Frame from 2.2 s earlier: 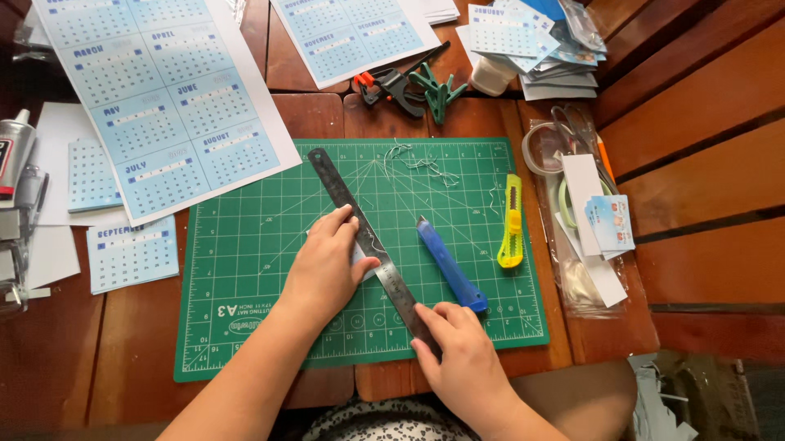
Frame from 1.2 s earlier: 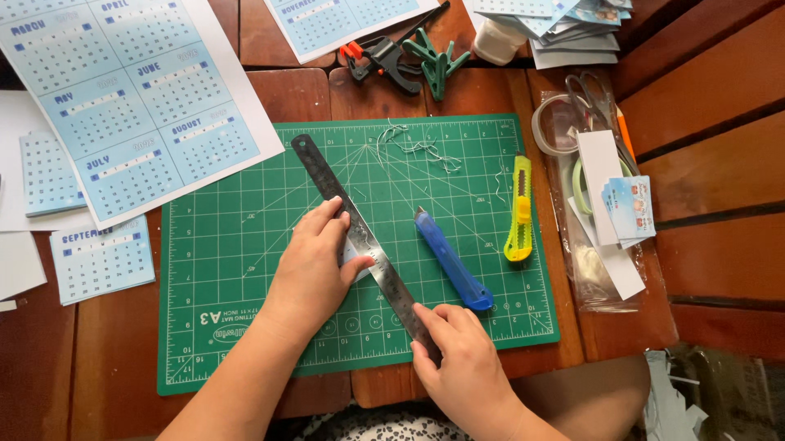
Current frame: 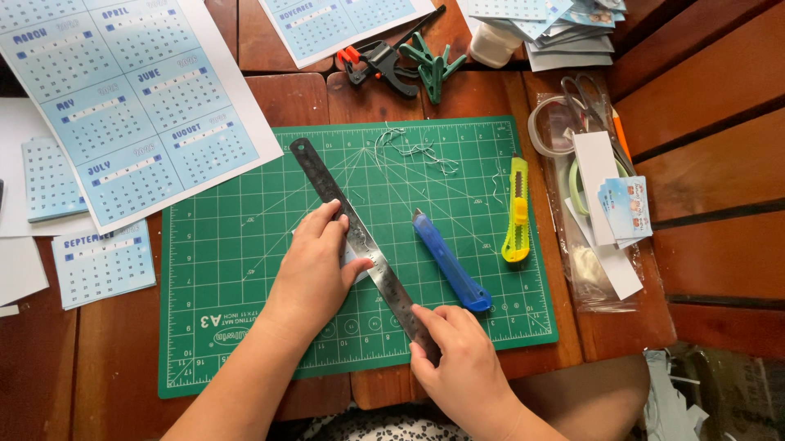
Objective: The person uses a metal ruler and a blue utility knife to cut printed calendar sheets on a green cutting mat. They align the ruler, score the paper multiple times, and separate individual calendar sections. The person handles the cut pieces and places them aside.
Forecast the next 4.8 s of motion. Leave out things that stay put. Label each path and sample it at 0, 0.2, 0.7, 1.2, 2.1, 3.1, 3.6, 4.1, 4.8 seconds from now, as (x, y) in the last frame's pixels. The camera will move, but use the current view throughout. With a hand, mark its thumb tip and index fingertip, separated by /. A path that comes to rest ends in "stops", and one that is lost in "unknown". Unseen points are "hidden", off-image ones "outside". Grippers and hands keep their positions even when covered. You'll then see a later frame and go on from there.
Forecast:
blue utility knife: (450, 263) (450, 263) (450, 263) (450, 263) (441, 254) (362, 234) (373, 245) (401, 279) (446, 266)
right hand: (417, 345)/(416, 306) (417, 345)/(416, 306) (418, 344)/(415, 307) (417, 344)/(414, 306) (440, 278)/(454, 242) (371, 237)/(361, 207) (388, 251)/(374, 225) (415, 292)/(397, 266) (448, 282)/(431, 254)

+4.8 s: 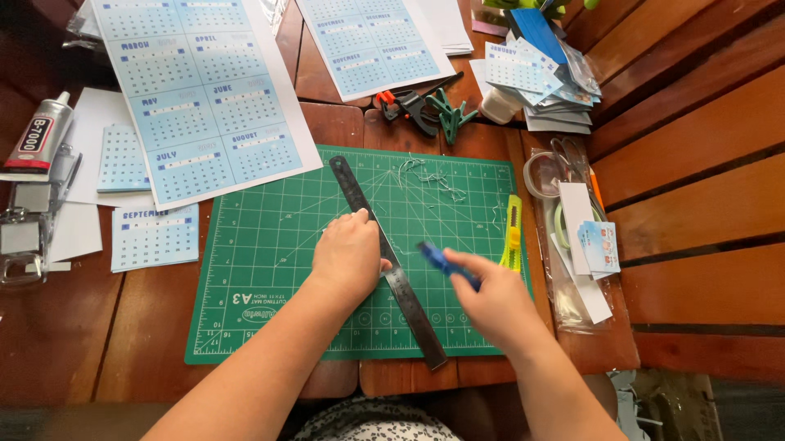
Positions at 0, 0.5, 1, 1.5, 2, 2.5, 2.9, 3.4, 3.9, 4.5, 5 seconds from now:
blue utility knife: (456, 269) (402, 235) (390, 234) (388, 233) (390, 241) (407, 263) (421, 288) (440, 286) (394, 234) (385, 227) (396, 244)
right hand: (456, 283)/(443, 260) (408, 243)/(394, 217) (395, 242)/(385, 216) (396, 238)/(386, 215) (396, 241)/(382, 221) (418, 271)/(399, 249) (433, 298)/(413, 274) (440, 293)/(427, 267) (403, 242)/(389, 215) (393, 233)/(381, 214) (405, 249)/(391, 231)

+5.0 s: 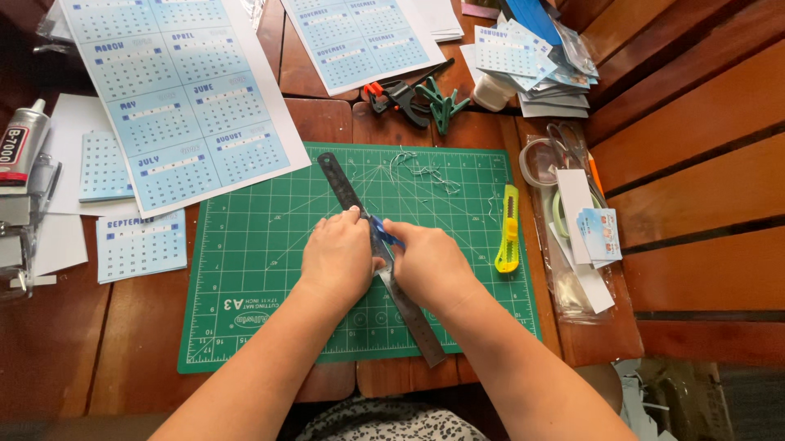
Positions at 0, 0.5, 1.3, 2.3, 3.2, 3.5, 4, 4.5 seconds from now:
blue utility knife: (390, 240) (414, 281) (402, 212) (383, 230) (385, 233) (392, 245) (411, 273) (430, 277)
right hand: (399, 245)/(384, 227) (428, 293)/(409, 272) (380, 241)/(380, 228) (392, 239)/(379, 213) (392, 237)/(378, 216) (402, 253)/(388, 232) (421, 282)/(404, 260) (435, 286)/(415, 263)

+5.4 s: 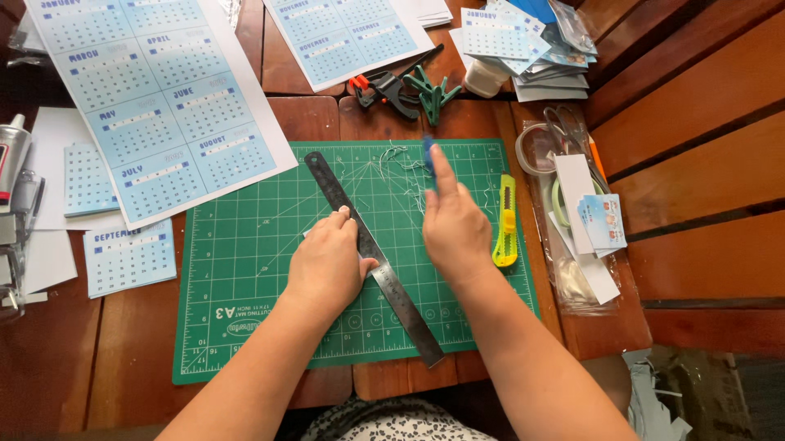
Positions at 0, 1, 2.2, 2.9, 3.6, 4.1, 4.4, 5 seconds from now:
blue utility knife: (430, 169) (375, 229) (372, 229) (373, 229) (381, 245) (390, 257) (395, 266) (419, 281)
right hand: (436, 192)/(435, 147) (385, 243)/(373, 212) (378, 236)/(369, 210) (380, 234)/(367, 214) (390, 252)/(375, 229) (401, 266)/(383, 241) (405, 275)/(387, 249) (429, 291)/(412, 268)

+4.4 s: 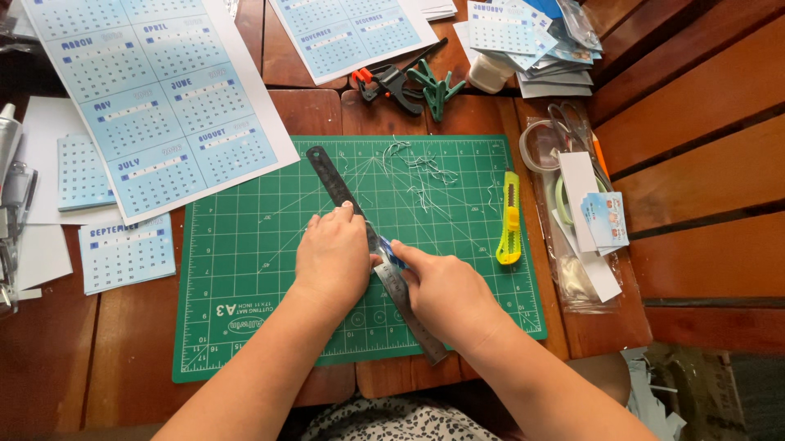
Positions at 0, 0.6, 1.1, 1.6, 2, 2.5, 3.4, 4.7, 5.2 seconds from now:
blue utility knife: (400, 263) (424, 279) (396, 211) (460, 151) (402, 235) (387, 236) (391, 254) (434, 251) (428, 199)
right hand: (410, 273)/(392, 246) (434, 290)/(417, 265) (385, 244)/(388, 245) (464, 190)/(460, 142) (410, 248)/(396, 218) (397, 249)/(385, 219) (401, 265)/(387, 239) (448, 274)/(422, 244) (413, 225)/(412, 221)

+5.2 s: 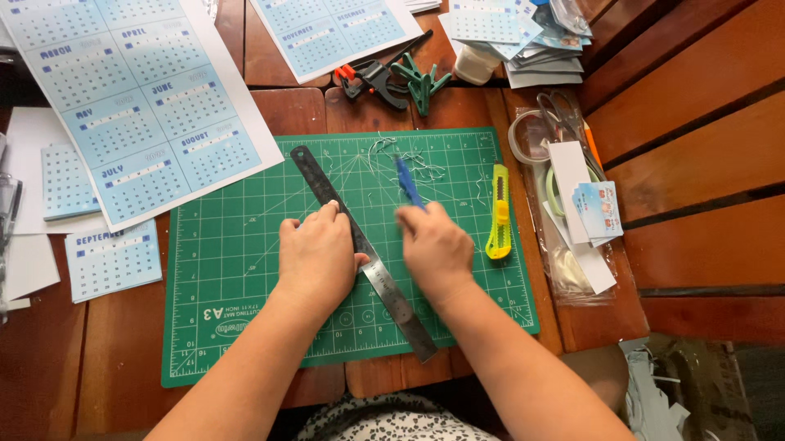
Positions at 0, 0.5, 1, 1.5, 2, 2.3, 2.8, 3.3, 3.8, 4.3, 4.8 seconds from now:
blue utility knife: (413, 196) (390, 259) (381, 252) (384, 262) (398, 285) (412, 288) (384, 254) (377, 249) (381, 259) (393, 277) (396, 283)
right hand: (399, 223)/(398, 219) (402, 274)/(385, 243) (392, 269)/(376, 235) (397, 275)/(380, 246) (407, 297)/(394, 269) (423, 299)/(405, 272) (398, 273)/(382, 238) (394, 267)/(377, 235) (395, 277)/(379, 245) (401, 293)/(390, 261) (402, 303)/(395, 270)

